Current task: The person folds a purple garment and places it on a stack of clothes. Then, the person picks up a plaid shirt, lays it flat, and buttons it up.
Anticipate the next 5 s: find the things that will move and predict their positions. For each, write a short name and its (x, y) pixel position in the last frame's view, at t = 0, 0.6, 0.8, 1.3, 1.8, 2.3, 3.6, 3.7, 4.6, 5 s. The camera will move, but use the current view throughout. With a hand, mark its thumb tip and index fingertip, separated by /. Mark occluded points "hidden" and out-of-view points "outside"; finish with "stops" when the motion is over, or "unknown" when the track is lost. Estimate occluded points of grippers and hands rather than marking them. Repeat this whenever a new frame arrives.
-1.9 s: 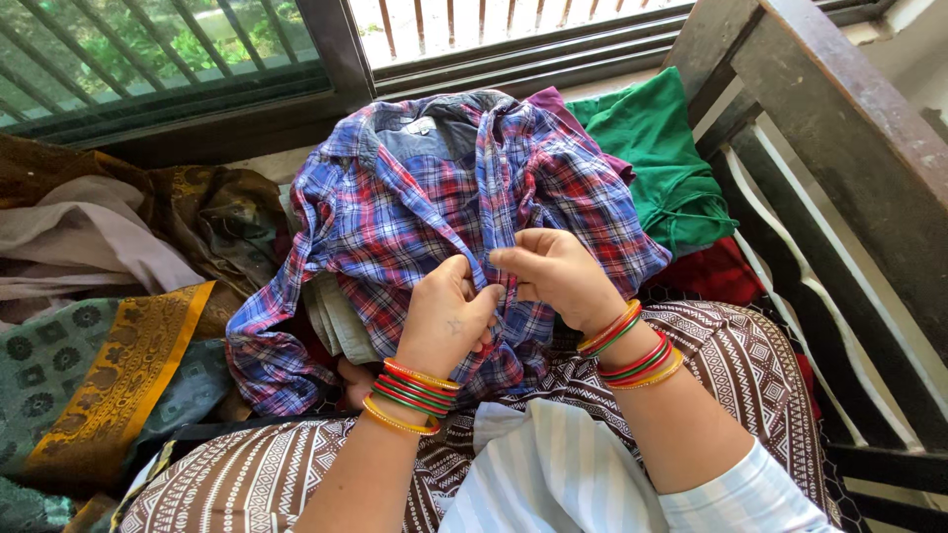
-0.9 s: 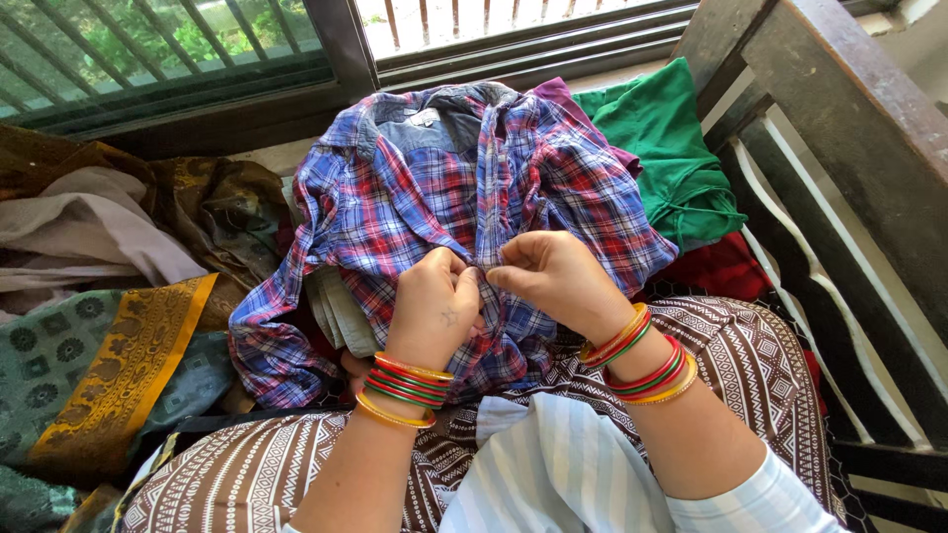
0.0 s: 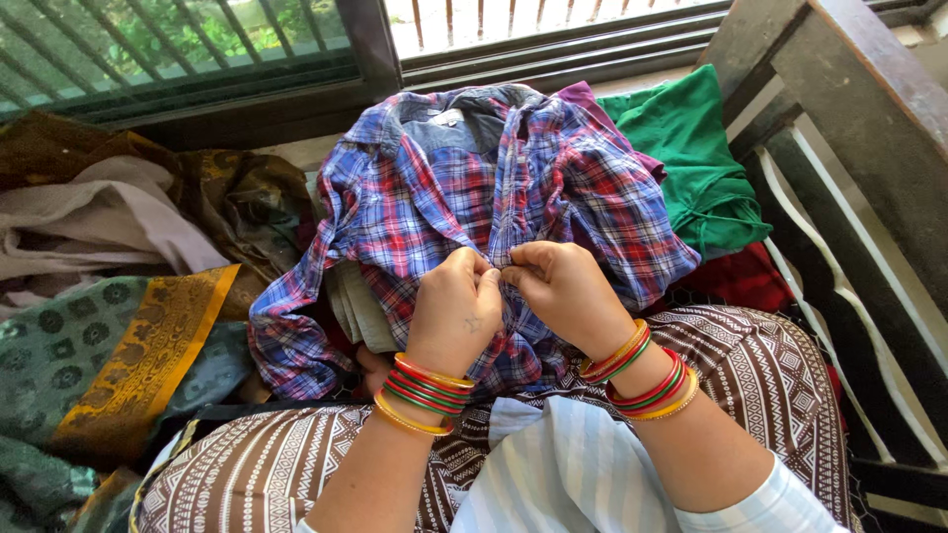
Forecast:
left hand: (495, 270)/(488, 278) (490, 270)/(488, 279) (488, 268)/(489, 274) (481, 257)/(483, 264) stops
right hand: (508, 275)/(510, 268) (501, 272)/(501, 261) (500, 266)/(500, 255) (497, 260)/(495, 250) (493, 260)/(500, 249) (493, 261)/(496, 255) stops

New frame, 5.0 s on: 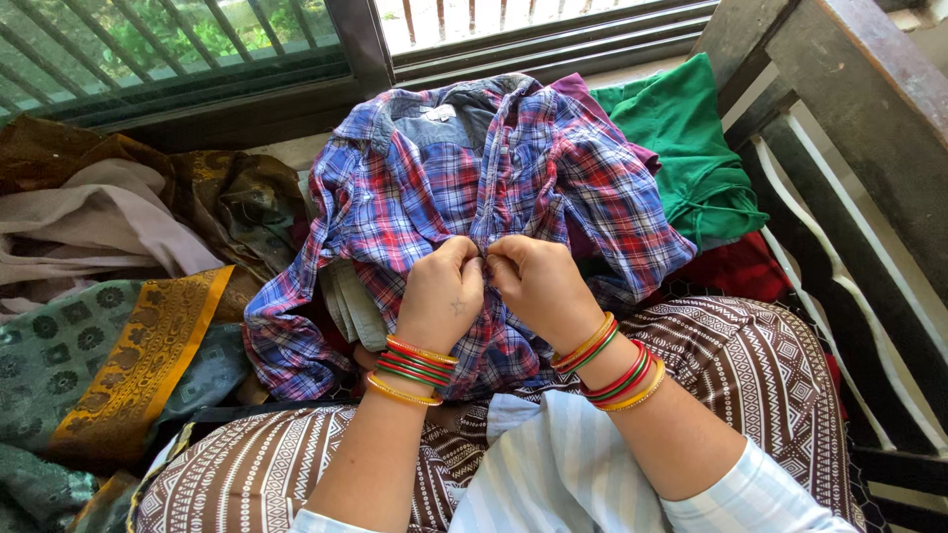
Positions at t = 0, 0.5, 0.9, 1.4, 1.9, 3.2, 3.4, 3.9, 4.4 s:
blue and red plaid shirt: (470, 222) (466, 223) (466, 221) (466, 222) (469, 220) (470, 242) stops
left hand: (476, 257)/(475, 256) (474, 262)/(481, 268) (471, 256)/(477, 269) (465, 249)/(469, 253) (469, 248)/(471, 247) (469, 283)/(468, 299) (464, 268)/(465, 273) (481, 274)/(470, 273) (486, 280)/(473, 281)
right hand: (491, 260)/(488, 250) (487, 261)/(487, 253) (481, 263)/(483, 253) (483, 267)/(477, 242) (483, 257)/(481, 240) (499, 247)/(498, 241) (495, 252)/(500, 252) (498, 272)/(496, 264) (495, 276)/(502, 268)

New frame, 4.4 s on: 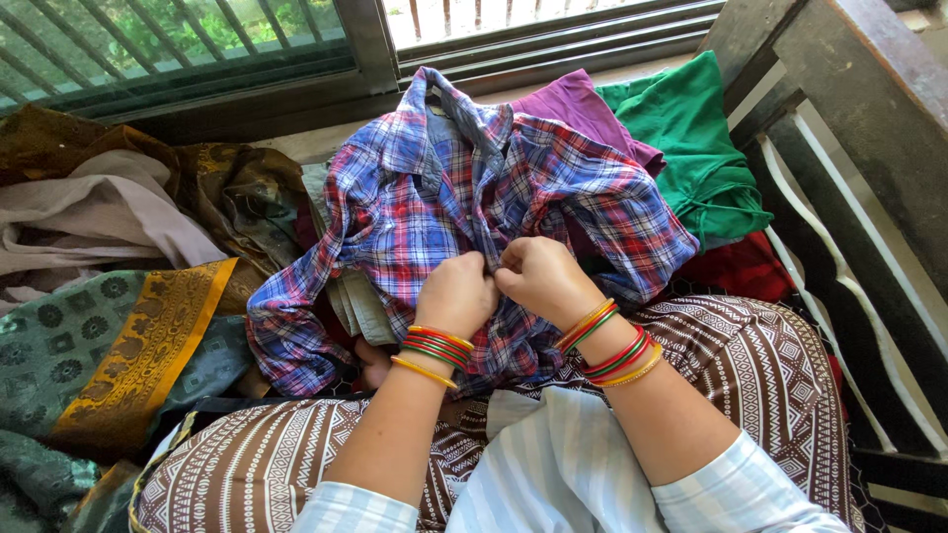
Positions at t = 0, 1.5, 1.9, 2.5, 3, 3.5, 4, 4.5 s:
left hand: (490, 277)/(477, 277) (482, 262)/(482, 263) (484, 265)/(485, 263) (476, 256)/(476, 257) (485, 251)/(483, 270) (472, 244)/(470, 251) (472, 242)/(468, 244) (483, 239)/(477, 242)
right hand: (499, 272)/(506, 264) (499, 260)/(498, 253) (501, 259)/(500, 253) (496, 257)/(491, 250) (492, 258)/(493, 252) (487, 256)/(488, 245) (491, 266)/(482, 245) (495, 249)/(490, 237)

